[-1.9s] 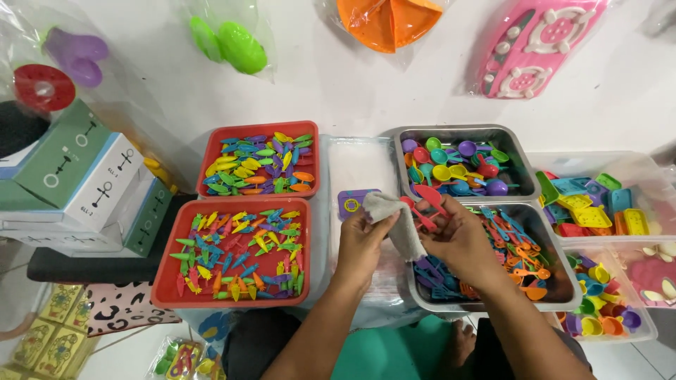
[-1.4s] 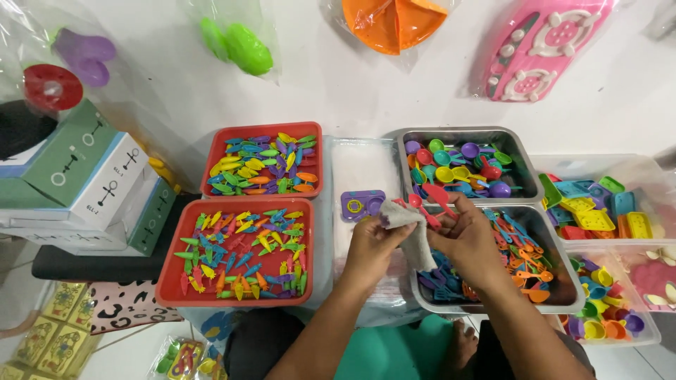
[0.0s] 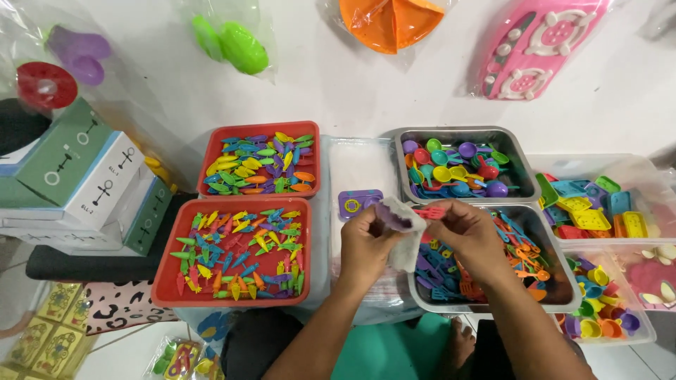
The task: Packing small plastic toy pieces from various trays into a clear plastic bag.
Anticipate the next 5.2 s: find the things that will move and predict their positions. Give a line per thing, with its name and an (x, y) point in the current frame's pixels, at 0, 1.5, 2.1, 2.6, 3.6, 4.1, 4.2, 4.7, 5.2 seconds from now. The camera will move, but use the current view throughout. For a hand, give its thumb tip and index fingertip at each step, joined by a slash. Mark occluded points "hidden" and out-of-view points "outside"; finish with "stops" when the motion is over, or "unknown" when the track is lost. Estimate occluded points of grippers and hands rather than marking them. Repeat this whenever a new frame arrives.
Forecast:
gray and purple wiping cloth: (401, 230) (412, 212) (423, 213) (415, 214) (418, 223) (412, 206) (409, 213) (403, 211) (410, 201)
bunch of red toy utensils: (431, 213) hidden (366, 232) stops
left hand: (414, 228)/(401, 225) (372, 235)/(365, 210) (217, 181)/(235, 168) (236, 169)/(237, 159) (433, 276)/(451, 260) unknown
right hand: (421, 228)/(422, 219) (415, 206)/(409, 202) (425, 204)/(423, 206) (419, 201)/(413, 211) (426, 217)/(414, 226) (422, 211)/(408, 198) (418, 215)/(405, 204) (416, 212)/(402, 194) (417, 204)/(408, 197)

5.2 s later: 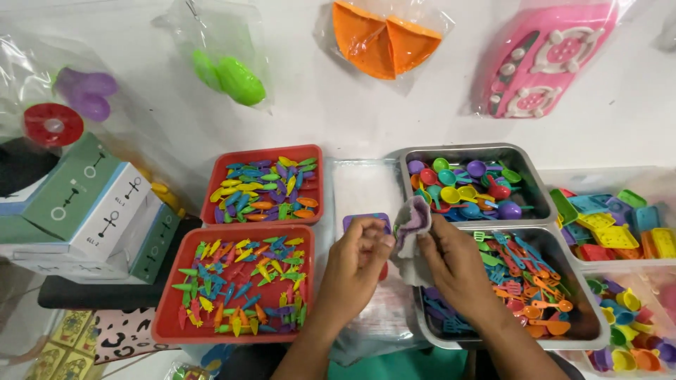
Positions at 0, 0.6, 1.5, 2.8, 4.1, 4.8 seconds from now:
gray and purple wiping cloth: (413, 234) (408, 239) (395, 235) (423, 241) (452, 228) (426, 242)
green toy vegetable pieces: hidden hidden (376, 221) (410, 235) (359, 249) (359, 249)
left hand: (391, 242)/(386, 229) (392, 256)/(385, 229) (386, 244)/(378, 232) (410, 252)/(407, 230) (299, 241)/(312, 231) (243, 285)/(237, 278)
right hand: (420, 237)/(410, 229) (417, 241)/(422, 255) (403, 251)/(387, 240) (429, 227)/(426, 238) (458, 215)/(454, 210) (424, 231)/(427, 231)

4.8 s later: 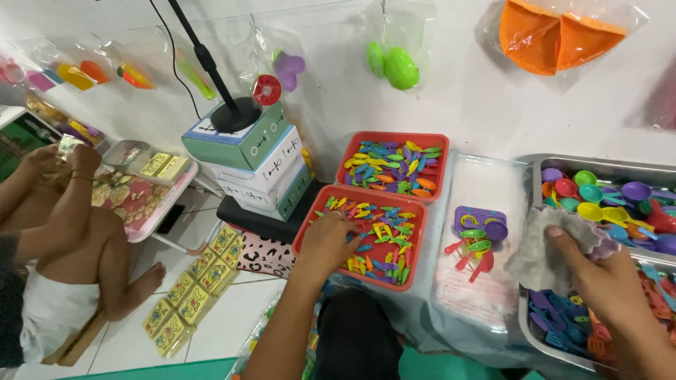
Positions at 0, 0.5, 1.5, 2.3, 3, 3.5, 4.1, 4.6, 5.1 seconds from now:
gray and purple wiping cloth: (555, 248) (553, 245) (549, 236) (521, 232) (510, 231) (532, 246) (523, 241) (527, 241) (557, 223)
small blue toy seafood pieces: hidden hidden (508, 225) (514, 229) hidden hidden hidden hidden (522, 228)
left hand: (358, 240)/(353, 233) (356, 246)/(360, 234) (508, 234)/(506, 222) (514, 240)/(503, 224) (515, 252)/(512, 227) (528, 255)/(529, 236) (524, 259)/(522, 233) (525, 259)/(523, 232) (518, 239)/(513, 226)
right hand: (555, 235)/(558, 238) (550, 233)/(553, 234) (542, 238)/(539, 223) (522, 247)/(512, 245) (534, 248)/(531, 221) (542, 237)/(531, 245) (540, 239)/(525, 241) (542, 241)/(534, 246) (592, 228)/(567, 223)

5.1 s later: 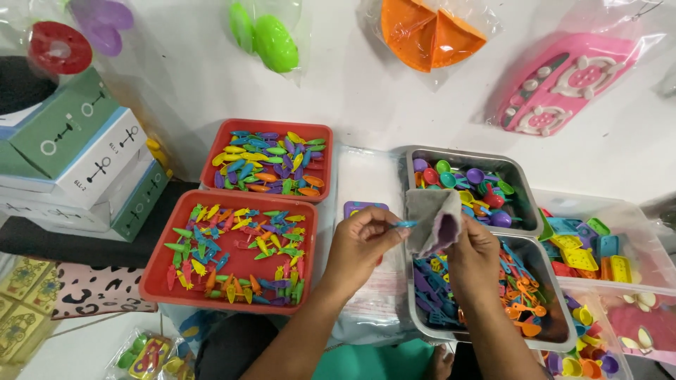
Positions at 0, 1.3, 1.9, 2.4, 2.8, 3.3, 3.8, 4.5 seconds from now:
gray and purple wiping cloth: (434, 220) (418, 235) (425, 242) (467, 216) (485, 216) (425, 164) (401, 167) (401, 167)
small blue toy seafood pieces: (405, 225) hidden (407, 237) (394, 222) (387, 224) (379, 225) (371, 226) hidden
left hand: (403, 237)/(397, 224) (403, 239)/(408, 217) (398, 228)/(404, 216) (389, 217)/(396, 206) (370, 221)/(373, 206) (368, 230)/(364, 215) (353, 250)/(351, 261) (342, 249)/(350, 251)
right hand: (455, 218)/(437, 216) (426, 228)/(420, 223) (486, 218)/(418, 226) (479, 203)/(467, 210) (498, 209)/(493, 208) (436, 149)/(435, 146) (394, 233)/(388, 227) (377, 247)/(371, 242)

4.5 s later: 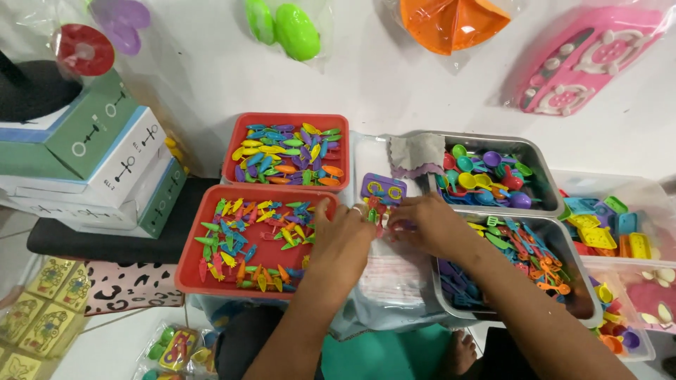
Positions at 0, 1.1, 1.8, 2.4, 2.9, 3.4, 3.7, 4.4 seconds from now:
clear plastic bag: (391, 259) (388, 259) (362, 251) (402, 205) (415, 215) (425, 238) (420, 239) (424, 254)
left hand: (362, 236)/(370, 238) (380, 231)/(386, 230) (320, 200)/(345, 211) (399, 222)/(398, 188) (409, 221)/(416, 211) (424, 240)/(433, 234) (422, 250)/(430, 245) (414, 266)/(414, 265)
right hand: (395, 233)/(389, 228) (390, 225)/(378, 217) (388, 222)/(391, 176) (413, 249)/(423, 250) (436, 244)/(452, 189) (437, 234)/(445, 220) (446, 233)/(463, 208) (402, 201)/(398, 170)

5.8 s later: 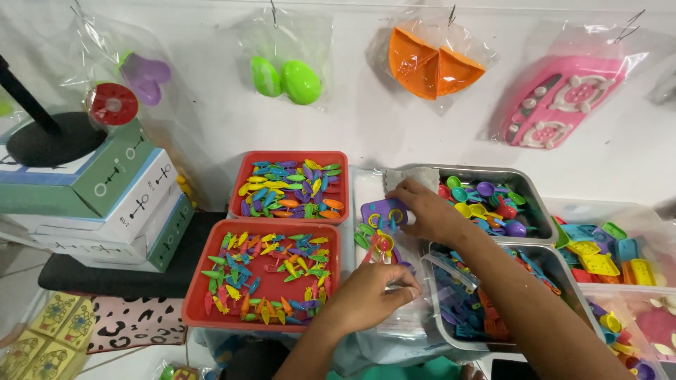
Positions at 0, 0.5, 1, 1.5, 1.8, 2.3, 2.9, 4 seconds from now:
purple toy stove with yellow burners: (383, 214) (427, 184) (463, 255) (466, 239) (463, 243) (466, 241) (453, 255) (447, 265)
clear plastic bag: (425, 285) (417, 271) (417, 283) (426, 287) stops
left hand: (411, 295)/(414, 296) (400, 278)/(405, 277) (407, 265)/(416, 259) (426, 277)/(431, 268) (429, 281)/(433, 273) (428, 284)/(432, 273) (428, 284)/(433, 276) (425, 282)/(427, 282)
right hand: (408, 229)/(390, 199) (441, 206)/(442, 167) (482, 250)/(473, 223) (476, 244)/(483, 214) (474, 244)/(476, 214) (478, 243)/(480, 214) (461, 254)/(463, 226) (448, 263)/(449, 235)

